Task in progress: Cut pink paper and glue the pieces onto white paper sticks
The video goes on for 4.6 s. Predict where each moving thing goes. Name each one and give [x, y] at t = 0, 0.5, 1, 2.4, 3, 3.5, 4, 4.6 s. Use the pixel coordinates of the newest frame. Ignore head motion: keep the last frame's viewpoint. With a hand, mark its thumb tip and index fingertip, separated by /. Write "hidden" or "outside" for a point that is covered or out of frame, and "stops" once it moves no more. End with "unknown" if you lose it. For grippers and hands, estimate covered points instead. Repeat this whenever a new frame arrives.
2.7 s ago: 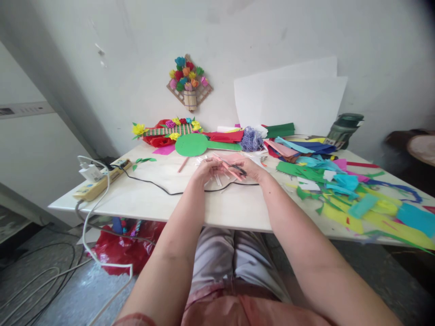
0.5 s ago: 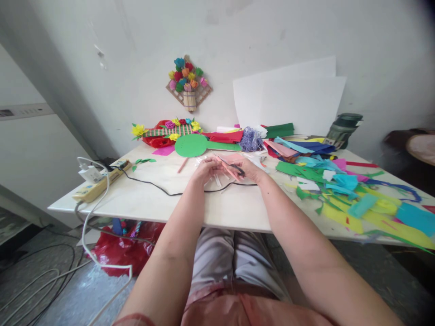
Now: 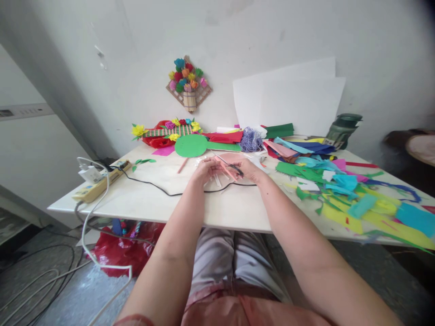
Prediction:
black-handled scissors: [232, 167] [233, 158] [227, 163] [226, 173] stops
pink paper-wrapped stick: [219, 163] [209, 158] [208, 157] [219, 158] stops
left hand: [220, 163]/[219, 162] [208, 155]/[208, 156] [206, 154]/[205, 155] [215, 157]/[212, 155] [223, 159]/[220, 163] [222, 158]/[220, 162] [215, 154]/[214, 159] [214, 154]/[212, 158]
right hand: [226, 167]/[228, 174] [230, 163]/[229, 161] [230, 168]/[229, 169] unknown

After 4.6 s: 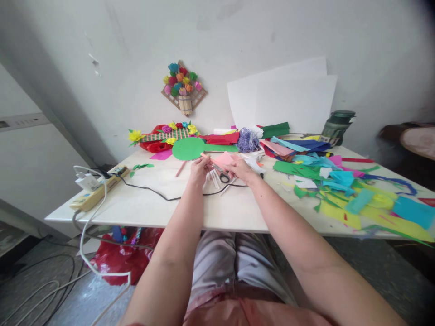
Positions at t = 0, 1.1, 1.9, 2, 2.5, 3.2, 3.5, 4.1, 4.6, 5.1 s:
black-handled scissors: [223, 175] [223, 175] [223, 175] [223, 175] [223, 175] [224, 174] [222, 168] [221, 162] stops
pink paper-wrapped stick: [215, 162] [213, 161] [213, 158] [212, 157] [201, 157] [198, 158] [196, 159] [199, 159] [203, 157] [203, 157]
left hand: [211, 156]/[210, 160] [200, 150]/[209, 152] [213, 156]/[216, 158] [217, 159]/[218, 160] [209, 156]/[209, 158] [204, 154]/[206, 158] [199, 154]/[203, 157] [195, 155]/[200, 156] [199, 156]/[201, 156] [200, 156]/[201, 156]
right hand: [222, 166]/[224, 172] [226, 168]/[226, 172] [223, 165]/[224, 172] [222, 165]/[225, 173] [223, 174]/[228, 171] [226, 176]/[224, 170] [226, 172]/[225, 171] [221, 168]/[220, 167] [215, 174]/[218, 166] [215, 173]/[218, 166]

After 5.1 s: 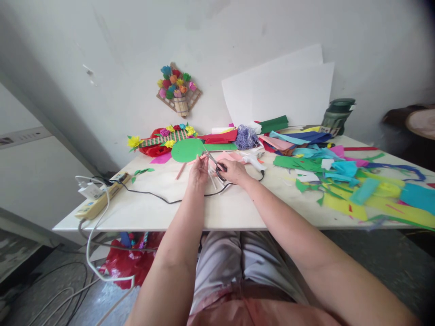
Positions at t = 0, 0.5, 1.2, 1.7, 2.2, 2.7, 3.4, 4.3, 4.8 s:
right hand: [215, 173]/[217, 165] [216, 171]/[217, 165] [215, 173]/[216, 165] [215, 172]/[215, 165] [216, 172]/[216, 165] [216, 171]/[216, 169] [222, 166]/[221, 162] [221, 171]/[219, 166] [219, 171]/[217, 166]

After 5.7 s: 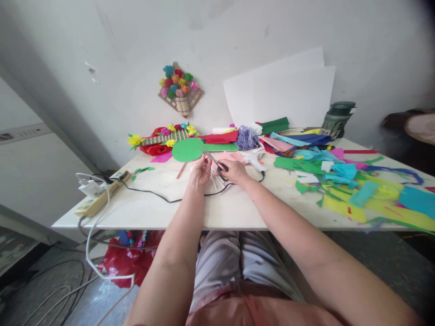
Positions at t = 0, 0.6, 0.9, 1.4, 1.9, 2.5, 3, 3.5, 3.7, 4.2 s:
black-handled scissors: [217, 163] [218, 164] [219, 164] [224, 158] [228, 158] [227, 160] [229, 156] [232, 154] [236, 150] [248, 149]
pink paper-wrapped stick: [206, 159] [206, 160] [206, 160] [199, 157] [187, 157] [183, 168] stops
left hand: [204, 157]/[204, 156] [203, 158]/[203, 157] [203, 158]/[204, 157] [209, 158]/[209, 161] [189, 165]/[188, 167] [177, 172]/[177, 172] [203, 168]/[204, 167] [210, 168]/[209, 168] [219, 168]/[216, 166] [226, 168]/[221, 168]
right hand: [217, 172]/[217, 166] [219, 172]/[218, 166] [220, 171]/[219, 167] [226, 166]/[225, 163] [227, 165]/[228, 160] [227, 167]/[228, 161] [228, 164]/[229, 158] [233, 160]/[231, 159] [237, 157]/[237, 151] [249, 153]/[250, 150]

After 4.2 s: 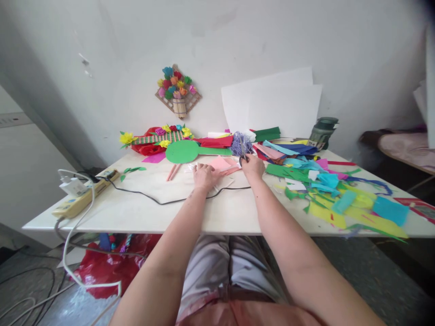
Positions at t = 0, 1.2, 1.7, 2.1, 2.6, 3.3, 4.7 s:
black-handled scissors: [242, 155] [258, 161] [262, 167] [266, 171] stops
pink paper sheet: [219, 165] [218, 151] [221, 156] [217, 154] [209, 157] [205, 157] [223, 170]
white paper stick: hidden hidden hidden hidden hidden [220, 181] [220, 160]
left hand: [220, 172]/[215, 172] [210, 161]/[208, 164] [210, 162]/[209, 164] [206, 161]/[204, 162] [197, 159]/[195, 161] [197, 158]/[196, 161] [209, 164]/[209, 161]
right hand: [243, 159]/[244, 156] [257, 167]/[262, 164] [254, 163]/[254, 161] [232, 166]/[229, 161] [229, 171]/[228, 171] [219, 183]/[219, 183] [226, 164]/[223, 164]

